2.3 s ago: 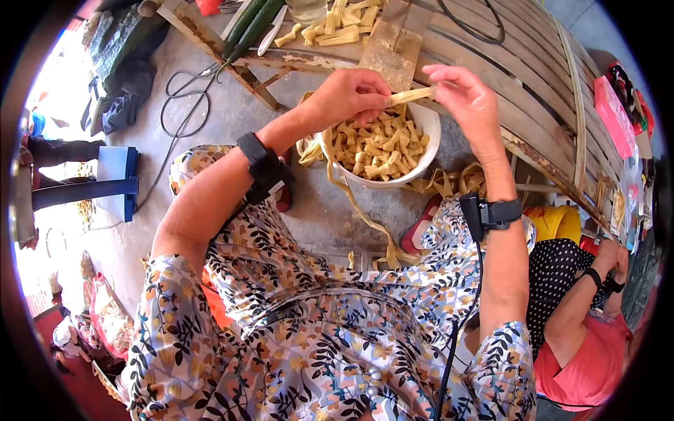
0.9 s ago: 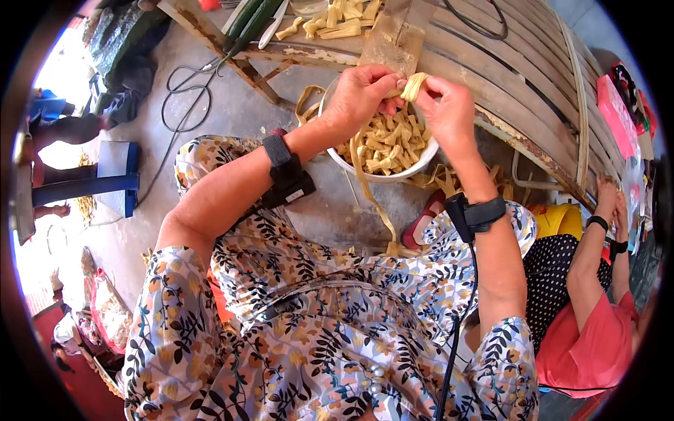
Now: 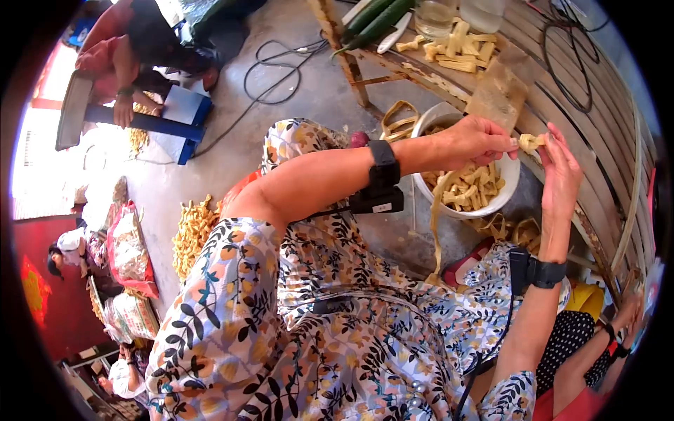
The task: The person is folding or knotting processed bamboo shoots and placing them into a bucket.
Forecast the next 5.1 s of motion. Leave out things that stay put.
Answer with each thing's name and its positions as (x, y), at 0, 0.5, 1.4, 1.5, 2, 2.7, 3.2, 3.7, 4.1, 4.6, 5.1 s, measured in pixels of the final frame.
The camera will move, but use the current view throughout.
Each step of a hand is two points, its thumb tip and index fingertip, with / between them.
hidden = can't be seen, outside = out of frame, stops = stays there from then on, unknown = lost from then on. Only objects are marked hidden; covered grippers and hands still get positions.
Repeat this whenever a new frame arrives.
long pale yellow bamboo shoot strip: (521, 143) (511, 145) (508, 144) (507, 143) (509, 135) (514, 134) (512, 136) (515, 98) (520, 66) (517, 66) (427, 153)
left hand: (515, 145)/(515, 157) (499, 146)/(495, 164) (494, 148)/(489, 162) (493, 147)/(488, 161) (493, 132)/(488, 148) (508, 135)/(508, 143) (504, 139)/(502, 149) (506, 99)/(504, 109) (512, 62)/(509, 64) (507, 62)/(502, 64) (477, 63)/(480, 71)
right hand: (551, 138)/(545, 129) (542, 142)/(532, 135) (510, 141)/(508, 133) (509, 139)/(507, 133) (539, 128)/(526, 130) (536, 131)/(530, 128) (531, 133)/(528, 125) (541, 100)/(536, 97) (546, 80)/(543, 79) (542, 79)/(538, 78) (548, 119)/(540, 114)

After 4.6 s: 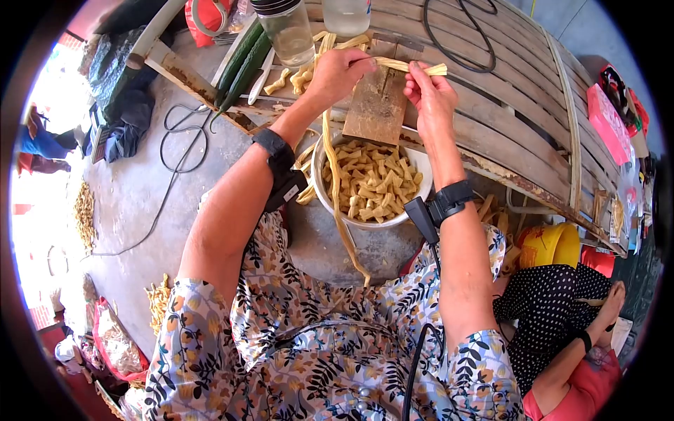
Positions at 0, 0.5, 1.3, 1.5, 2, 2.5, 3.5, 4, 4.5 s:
long pale yellow bamboo shoot strip: (385, 63) (316, 189) (383, 145) (369, 158) (341, 237) (380, 165) (383, 155) (343, 224) (382, 134)
left hand: (372, 64)/(370, 67) (336, 83)/(345, 87) (367, 146)/(376, 157) (373, 155)/(389, 167) (382, 171)/(387, 163) (389, 155)/(395, 178) (385, 142)/(389, 149) (381, 158)/(385, 173) (372, 135)/(376, 149)
right hand: (415, 65)/(413, 65) (430, 105)/(424, 102) (418, 144)/(414, 137) (418, 147)/(412, 144) (398, 145)/(396, 146) (401, 158)/(380, 151) (403, 146)/(401, 140) (389, 157)/(384, 149) (406, 124)/(402, 123)

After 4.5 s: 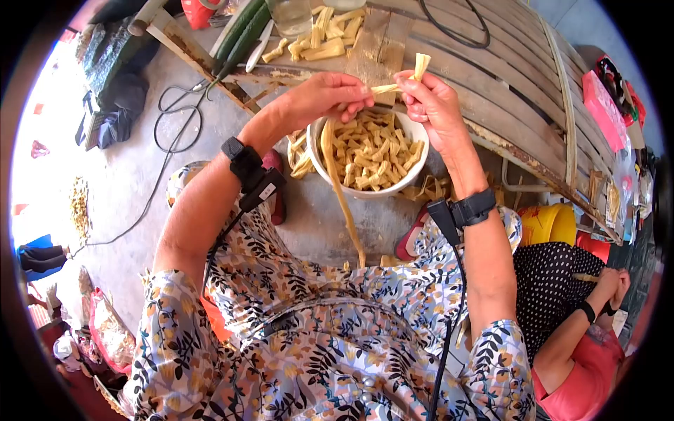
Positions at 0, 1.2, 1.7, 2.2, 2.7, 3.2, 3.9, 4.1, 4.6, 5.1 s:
long pale yellow bamboo shoot strip: (379, 91) (309, 156) (378, 104) (376, 144) (390, 130) (390, 116) (396, 105) (335, 177) (381, 107) (377, 28)
left hand: (370, 91)/(373, 106) (366, 86)/(363, 84) (361, 105)/(365, 106) (361, 128)/(362, 125) (393, 134)/(399, 160) (381, 100)/(383, 110) (384, 107)/(387, 123) (381, 115)/(385, 133) (374, 110)/(375, 126) (361, 29)/(360, 35)
right hand: (404, 80)/(400, 81) (400, 100)/(405, 86) (417, 89)/(408, 85) (372, 154)/(367, 160) (372, 143)/(368, 123) (381, 118)/(385, 120) (430, 84)/(423, 83) (397, 109)/(391, 109) (407, 94)/(396, 99) (419, 29)/(411, 34)

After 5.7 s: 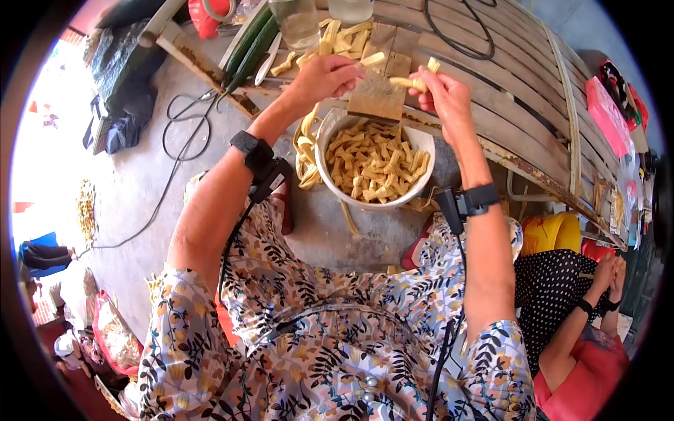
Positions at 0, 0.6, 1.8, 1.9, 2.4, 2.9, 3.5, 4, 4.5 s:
long pale yellow bamboo shoot strip: (309, 124) (391, 113) (399, 142) (403, 148) (377, 128) (392, 120) (396, 117) (401, 119) (391, 129)
left hand: (357, 69)/(364, 78) (372, 122)/(378, 129) (380, 137)/(385, 127) (380, 145)/(385, 137) (376, 127)/(383, 145) (379, 111)/(384, 114) (388, 113)/(394, 125) (381, 129)/(386, 145) (377, 128)/(376, 147)
right hand: (419, 71)/(413, 80) (419, 108)/(413, 100) (400, 121)/(392, 130) (393, 134)/(388, 143) (394, 134)/(375, 116) (389, 128)/(396, 119) (422, 103)/(421, 106) (392, 125)/(388, 118) (415, 109)/(413, 117)

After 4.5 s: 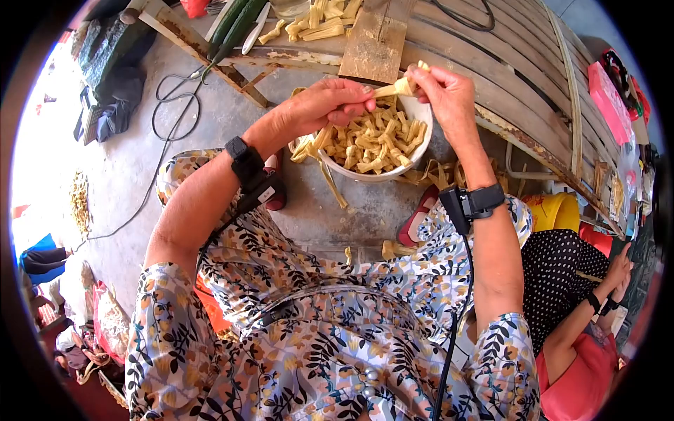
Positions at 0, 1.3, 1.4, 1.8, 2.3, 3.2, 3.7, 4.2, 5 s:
long pale yellow bamboo shoot strip: (388, 91) (376, 14) (375, 7) (362, 12) (395, 66) (375, 89) (381, 104) (389, 88) (386, 82)
left hand: (371, 89)/(371, 110) (357, 16)/(359, 24) (361, 8)/(362, 16) (357, 12)/(356, 16) (382, 76)/(378, 74) (374, 89)/(379, 108) (387, 105)/(404, 131) (385, 75)/(380, 91) (374, 82)/(379, 104)
right hand: (414, 70)/(412, 79) (412, 13)/(411, 15) (412, 7)/(411, 10) (413, 23)/(413, 28) (399, 67)/(394, 63) (400, 74)/(369, 77) (373, 112)/(366, 90) (384, 92)/(385, 89) (422, 65)/(416, 61)

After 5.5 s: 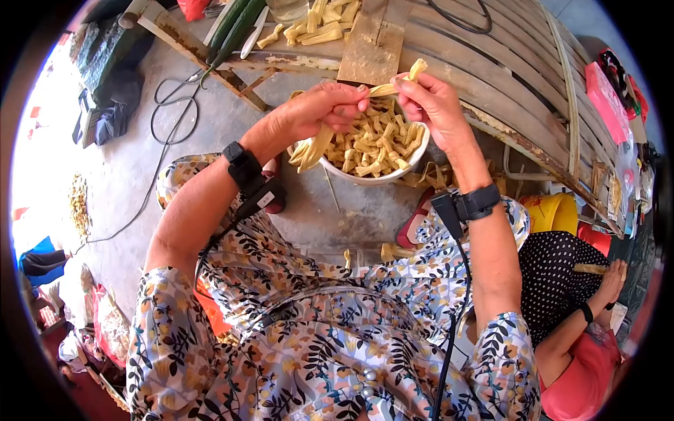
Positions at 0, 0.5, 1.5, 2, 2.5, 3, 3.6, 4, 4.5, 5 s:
long pale yellow bamboo shoot strip: (379, 91) (388, 88) (366, 12) (282, 94) (401, 125) (380, 92) (389, 78) (391, 81) (408, 71) (404, 77)
left hand: (364, 88)/(362, 109) (383, 92)/(384, 110) (348, 14)/(348, 24) (326, 30)/(328, 37) (389, 123)/(397, 112) (377, 93)/(389, 109) (375, 69)/(381, 75) (389, 82)/(378, 79) (388, 73)/(393, 88) (376, 88)/(380, 97)
right hand: (402, 84)/(394, 83) (421, 68)/(413, 69) (413, 16)/(408, 21) (418, 49)/(416, 57) (388, 99)/(383, 110) (389, 91)/(371, 89) (387, 78)/(391, 77) (385, 88)/(382, 90) (436, 59)/(431, 54) (396, 82)/(391, 77)

